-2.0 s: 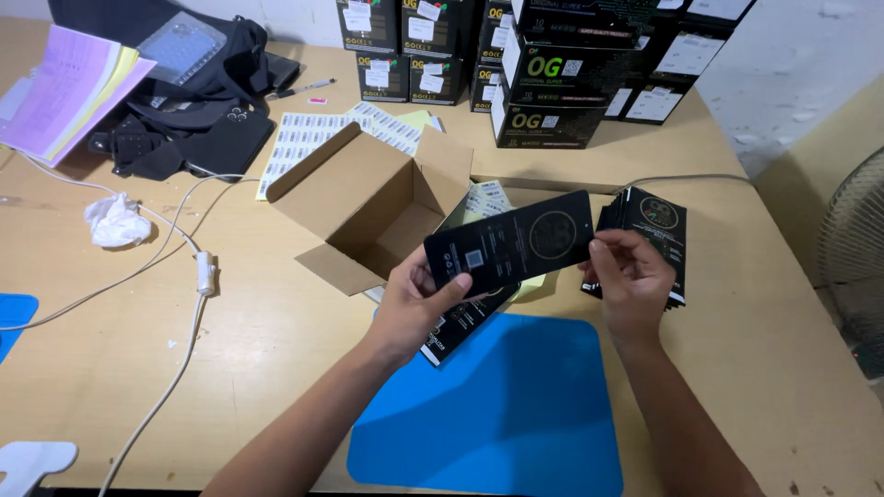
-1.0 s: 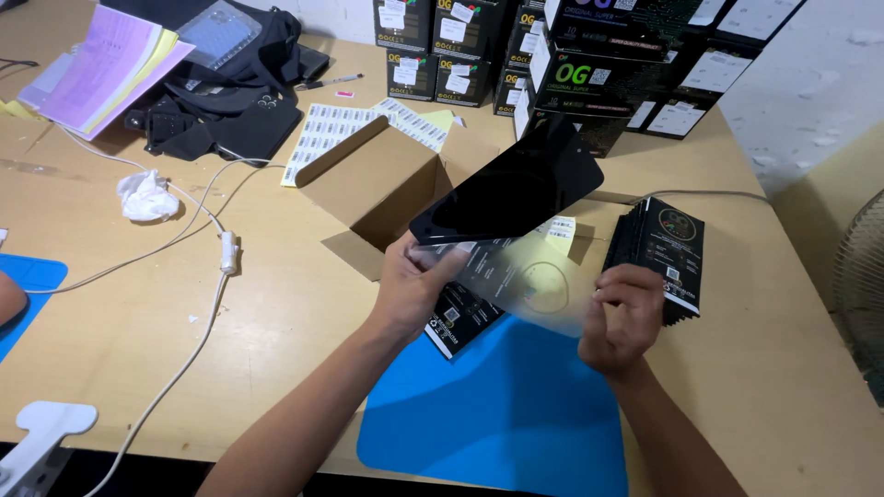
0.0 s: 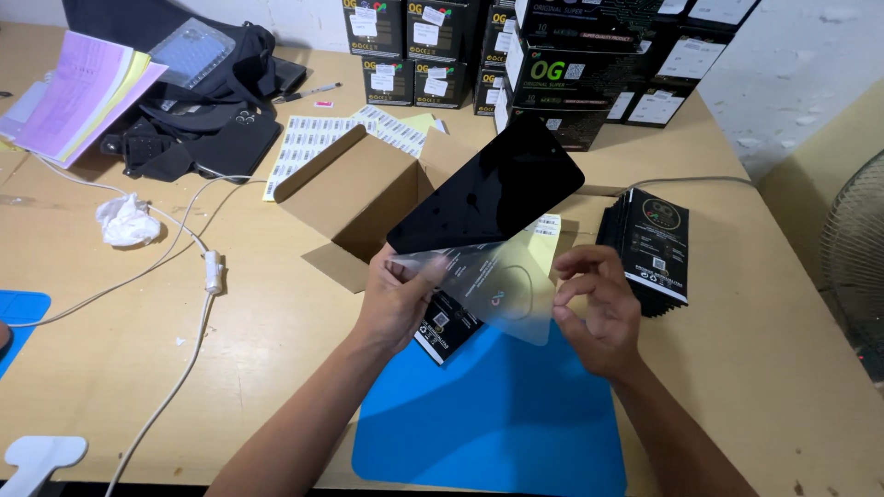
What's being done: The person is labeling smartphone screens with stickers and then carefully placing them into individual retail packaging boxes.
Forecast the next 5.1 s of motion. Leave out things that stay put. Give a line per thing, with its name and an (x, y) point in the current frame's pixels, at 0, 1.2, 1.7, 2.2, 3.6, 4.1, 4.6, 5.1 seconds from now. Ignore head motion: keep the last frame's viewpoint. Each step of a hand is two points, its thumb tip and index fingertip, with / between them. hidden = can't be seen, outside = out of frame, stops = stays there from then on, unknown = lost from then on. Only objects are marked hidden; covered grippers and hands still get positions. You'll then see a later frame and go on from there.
phone screen with orange flex cable: (486, 193) (532, 287) (508, 251) (491, 226) (513, 260) (550, 301) (488, 261) (488, 267)
left hand: (441, 267)/(435, 227) (473, 260)/(485, 297) (457, 253)/(478, 275) (436, 248)/(463, 251) (443, 262)/(478, 285) (499, 303)/(520, 321) (471, 286)/(477, 273) (471, 289)/(470, 275)
right hand: (555, 302)/(558, 307) (617, 247)/(613, 251) (629, 236)/(622, 236) (515, 309)/(513, 298) (572, 265)/(566, 225) (578, 255)/(584, 270) (536, 265)/(553, 242) (593, 249)/(577, 227)

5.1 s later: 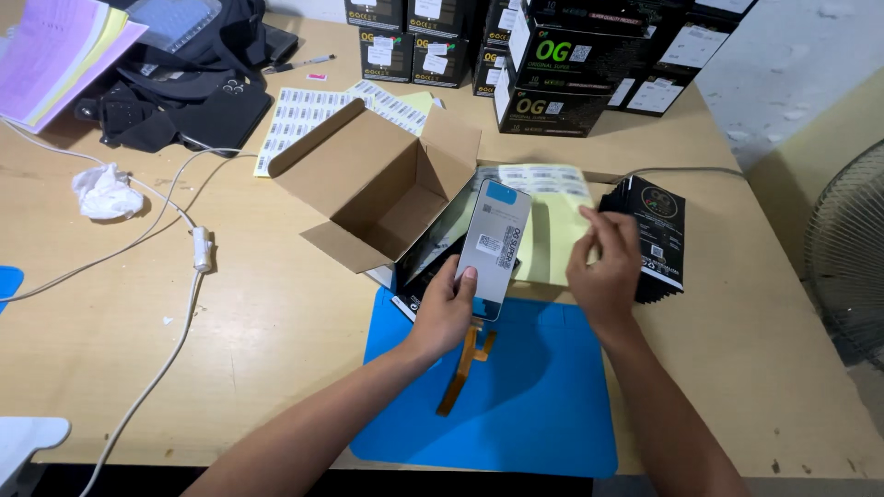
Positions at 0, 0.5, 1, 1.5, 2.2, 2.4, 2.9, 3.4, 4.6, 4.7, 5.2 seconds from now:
phone screen with orange flex cable: (492, 248) (470, 241) (472, 237) (469, 223) (461, 213) (462, 215) (465, 218) (468, 219) (480, 228) stops
yellow barcode sticker sheet: (550, 224) (647, 247) (648, 290) (548, 317) (535, 318) (545, 314) (557, 318) (546, 313) (556, 309) (559, 307) (571, 316)
left hand: (476, 270)/(472, 256) (457, 264)/(461, 249) (455, 264)/(464, 246) (456, 258)/(459, 237) (449, 253)/(457, 235) (451, 255)/(456, 237) (452, 257)/(451, 236) (452, 259)/(455, 241) (463, 265)/(468, 249) stops
right hand: (597, 233)/(582, 210) (717, 243)/(721, 239) (708, 219)/(693, 210) (565, 253)/(562, 252) (499, 341)/(527, 308) (488, 355)/(493, 300) (500, 352)/(505, 318) (488, 336)/(498, 293) (500, 319)/(502, 289) (504, 316)/(504, 295) (500, 326)/(503, 307)

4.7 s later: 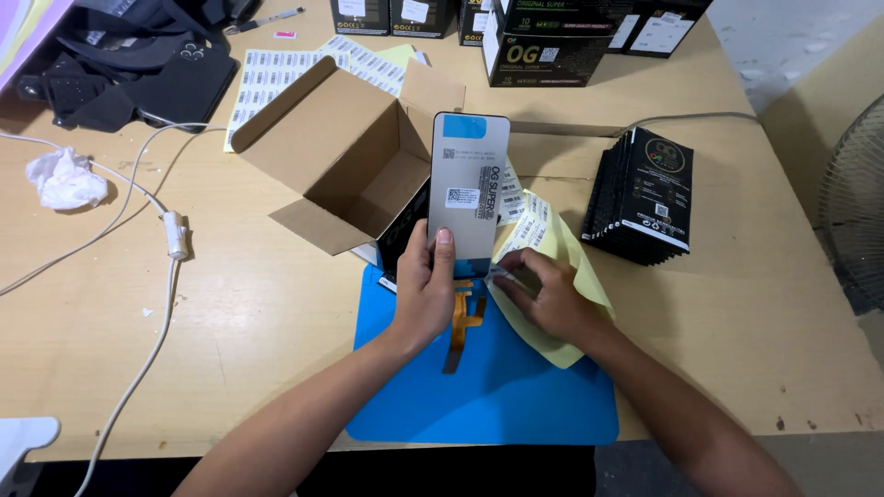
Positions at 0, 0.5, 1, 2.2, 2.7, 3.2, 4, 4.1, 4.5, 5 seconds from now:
phone screen with orange flex cable: (466, 195) (468, 198) (462, 192) (525, 255) (529, 251) (539, 272) (538, 242) (533, 244) (529, 250) (559, 244)
black OG screen sleeve: (392, 266) (392, 266) (392, 266) (392, 266) (392, 266) (392, 266) (392, 266) (392, 266) (392, 266) (457, 240)
yellow barcode sticker sheet: (548, 280) (547, 292) (545, 293) (529, 335) stops
left hand: (446, 237)/(455, 218) (449, 235)/(459, 220) (443, 231)/(454, 216) (497, 280)/(505, 283) (497, 278)/(503, 283) (514, 293)/(511, 285) (502, 299)/(528, 255) (502, 284)/(518, 253) (504, 275)/(507, 261) (497, 273)/(455, 235)
right hand: (498, 285)/(496, 262) (492, 297)/(495, 276) (491, 303)/(486, 298) (538, 252)/(559, 232) (548, 244)/(585, 198) (528, 263)/(571, 215) (576, 219)/(577, 203) (578, 220)/(578, 204) (547, 238)/(585, 197) (571, 232)/(619, 201)

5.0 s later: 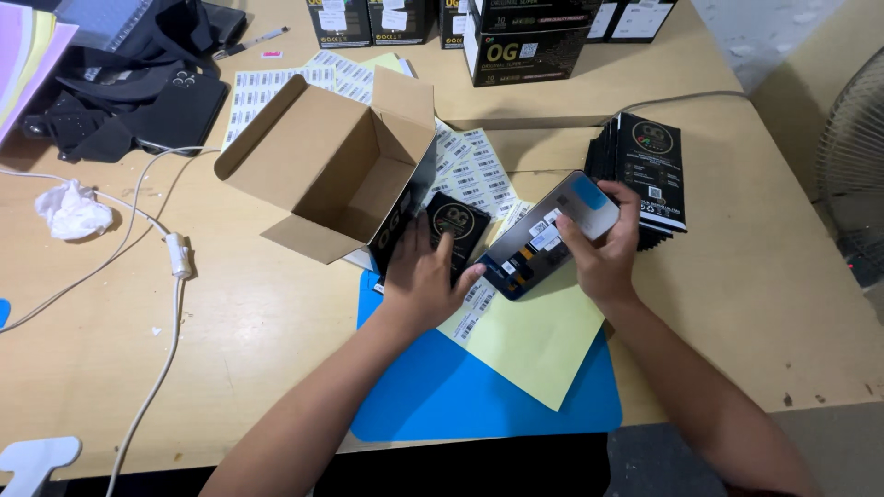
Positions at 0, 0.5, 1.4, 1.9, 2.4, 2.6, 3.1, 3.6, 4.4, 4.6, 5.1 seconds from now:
phone screen with orange flex cable: (548, 235) (590, 206) (530, 211) hidden hidden hidden hidden hidden hidden hidden hidden
black OG screen sleeve: (445, 237) (438, 259) (435, 254) (432, 245) (449, 235) (318, 142) (397, 170) (406, 193) stops
yellow barcode sticker sheet: (528, 320) (528, 320) (528, 320) (543, 353) (534, 377) (534, 377) (531, 372) (515, 326) (490, 288) (494, 277) (483, 273)
open cardboard OG box: (340, 171) (340, 171) (340, 171) (340, 171) (340, 171) (340, 171) (323, 169) (357, 167) (365, 150) (359, 164) (358, 170)
left hand: (489, 267)/(447, 233) (476, 288)/(455, 196) (471, 276)/(476, 197) (462, 258)/(447, 187) (406, 261)/(398, 251) (328, 198)/(263, 185) (372, 187)/(382, 152) (380, 237)/(379, 222) (401, 232)/(393, 215) (390, 236)/(383, 213) (401, 241)/(397, 210)
right hand: (559, 222)/(604, 187) (621, 193)/(669, 182) (541, 240)/(561, 197) (504, 273)/(510, 216) (494, 345)/(485, 295) (494, 347)/(486, 297) (494, 347)/(486, 294) (493, 289)/(500, 266) (491, 281)/(509, 238) (494, 270)/(504, 248) (493, 284)/(492, 248)

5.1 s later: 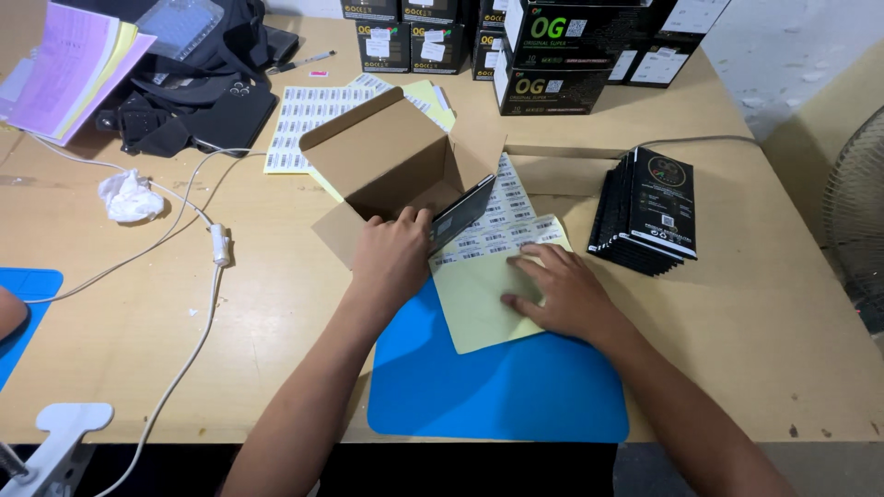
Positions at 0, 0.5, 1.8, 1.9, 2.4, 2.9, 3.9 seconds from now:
yellow barcode sticker sheet: (503, 284) (512, 276) (500, 262) (499, 260) (494, 265) (455, 265) (455, 265)
black OG screen sleeve: (663, 200) (663, 200) (693, 179) (649, 197) (574, 214) (511, 252) (508, 272)
left hand: (430, 248)/(429, 219) (487, 248)/(474, 235) (525, 325)/(531, 297) (526, 325)/(525, 300) (512, 305)/(505, 292) (557, 315)/(474, 205) (529, 306)/(523, 227)
right hand: (513, 296)/(513, 262) (505, 294)/(511, 259) (678, 224)/(706, 200) (642, 245)/(659, 217) (583, 239)/(589, 222) (511, 303)/(524, 277) (616, 233)/(604, 232)

